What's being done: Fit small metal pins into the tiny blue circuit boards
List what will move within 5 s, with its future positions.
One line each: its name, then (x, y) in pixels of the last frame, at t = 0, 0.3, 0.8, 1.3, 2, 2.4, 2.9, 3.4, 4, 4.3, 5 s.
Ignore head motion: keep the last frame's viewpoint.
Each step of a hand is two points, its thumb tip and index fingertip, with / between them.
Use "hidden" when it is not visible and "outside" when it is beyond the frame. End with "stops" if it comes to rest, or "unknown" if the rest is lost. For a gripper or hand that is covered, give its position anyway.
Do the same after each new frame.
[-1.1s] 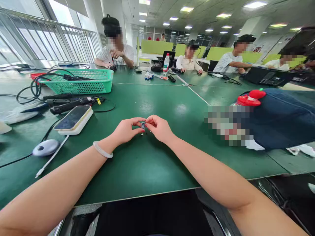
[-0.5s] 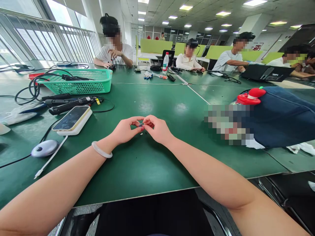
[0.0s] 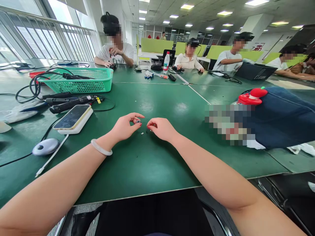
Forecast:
tiny blue circuit board: (138, 121) (136, 121) (138, 123) (140, 127) (140, 127) (142, 129) (141, 127) stops
left hand: (141, 124)/(143, 119) (140, 123)/(142, 122) (139, 125)/(142, 121) (141, 129)/(141, 125) (141, 130)/(141, 125) (143, 133)/(143, 127) (143, 132)/(143, 126) (138, 129)/(139, 124) (140, 131)/(141, 127) (142, 132)/(142, 127) (141, 129)/(141, 125)
right hand: (150, 126)/(148, 129) (154, 127)/(153, 131) (154, 127)/(154, 131) (151, 130)/(155, 132) (153, 130)/(153, 133) (148, 126)/(146, 129) (147, 126)/(144, 128) (143, 132)/(144, 135) (146, 127)/(145, 129) (145, 127)/(144, 128) (148, 130)/(146, 131)

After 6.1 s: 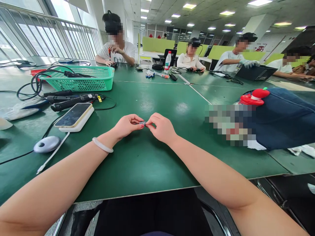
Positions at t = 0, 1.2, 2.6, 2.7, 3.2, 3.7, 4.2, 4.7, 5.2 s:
tiny blue circuit board: (143, 123) (143, 123) (144, 126) (143, 127) (143, 127) (144, 126) (144, 125) (118, 111) hidden
left hand: (145, 127)/(143, 122) (144, 127)/(143, 123) (145, 132)/(144, 126) (145, 132)/(144, 126) (145, 133)/(144, 126) (145, 131)/(144, 126) (146, 125)/(147, 123) (124, 113)/(125, 110) (106, 116)/(105, 114)
right hand: (148, 124)/(148, 126) (153, 128)/(151, 132) (152, 123)/(151, 127) (150, 124)/(149, 128) (149, 125)/(147, 128) (149, 124)/(147, 125) (145, 127)/(146, 126) (150, 121)/(152, 125) (152, 120)/(155, 125)

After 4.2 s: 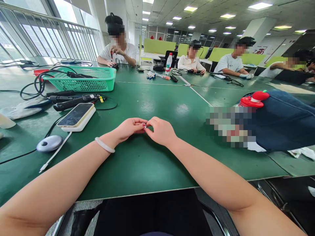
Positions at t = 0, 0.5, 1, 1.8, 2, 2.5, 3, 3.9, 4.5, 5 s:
tiny blue circuit board: (145, 126) (120, 112) hidden hidden hidden hidden hidden hidden hidden hidden
tiny blue circuit board: hidden hidden hidden hidden hidden hidden (139, 125) (145, 123) stops
left hand: (147, 125)/(148, 124) (126, 114)/(126, 111) (108, 117)/(106, 114) (140, 121)/(143, 119) (142, 122)/(144, 120) (138, 120)/(141, 123) (139, 125)/(143, 125) (145, 128)/(146, 122) stops
right hand: (146, 128)/(147, 127) (151, 122)/(153, 126) (153, 121)/(156, 126) (147, 130)/(148, 128) (146, 132)/(146, 128) (150, 130)/(151, 132) (148, 132)/(147, 131) (150, 125)/(150, 121) stops

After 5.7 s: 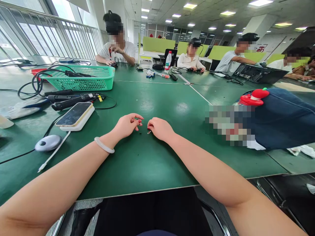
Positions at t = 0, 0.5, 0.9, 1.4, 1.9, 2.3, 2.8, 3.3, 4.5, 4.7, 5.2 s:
tiny blue circuit board: (137, 120) (141, 124) (143, 124) (143, 124) (143, 123) (143, 124) (143, 124) (143, 125) (144, 125) (144, 125) (140, 122)
left hand: (141, 121)/(142, 120) (141, 125)/(144, 122) (144, 127)/(144, 123) (146, 128)/(146, 124) (143, 127)/(143, 122) (143, 128)/(144, 123) (144, 128)/(144, 123) (144, 128)/(144, 124) (146, 129)/(146, 124) (146, 129)/(146, 124) (141, 125)/(140, 121)
right hand: (149, 126)/(149, 129) (149, 127)/(150, 130) (150, 123)/(150, 126) (147, 123)/(146, 126) (151, 130)/(150, 130) (151, 129)/(151, 132) (155, 125)/(155, 128) (157, 126)/(157, 127) (148, 124)/(148, 125) (148, 124)/(149, 126) (143, 132)/(142, 129)

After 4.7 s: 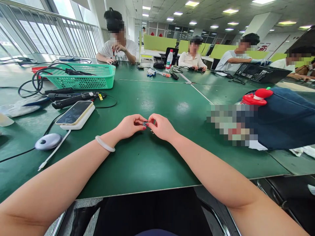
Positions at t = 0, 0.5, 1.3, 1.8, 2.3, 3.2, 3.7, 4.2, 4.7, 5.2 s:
small metal pin: (152, 132) (152, 132) (152, 132) (152, 132) (152, 132) (150, 130) (150, 129) (150, 123) hidden hidden
left hand: (146, 128)/(146, 123) (141, 124)/(141, 120) (146, 125)/(144, 120) (145, 122)/(144, 119) (145, 123)/(144, 119) (146, 126)/(144, 121) (146, 127)/(144, 121) (147, 129)/(145, 124) (147, 130)/(145, 125) (147, 124)/(148, 122)
right hand: (148, 123)/(150, 125) (143, 131)/(143, 128) (148, 121)/(147, 122) (150, 120)/(145, 120) (150, 120)/(148, 121) (152, 128)/(152, 130) (152, 129)/(152, 130) (154, 121)/(152, 124) (149, 123)/(147, 126) (147, 125)/(149, 126)

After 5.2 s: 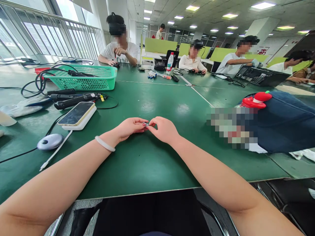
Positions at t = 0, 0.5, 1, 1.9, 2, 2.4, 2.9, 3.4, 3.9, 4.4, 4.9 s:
tiny blue circuit board: (147, 125) (120, 114) hidden hidden hidden hidden hidden hidden hidden hidden hidden
left hand: (148, 126)/(149, 124) (123, 118)/(125, 116) (111, 118)/(110, 118) (131, 114)/(130, 108) (122, 109)/(116, 100) (114, 110)/(104, 104) (112, 112)/(102, 105) stops

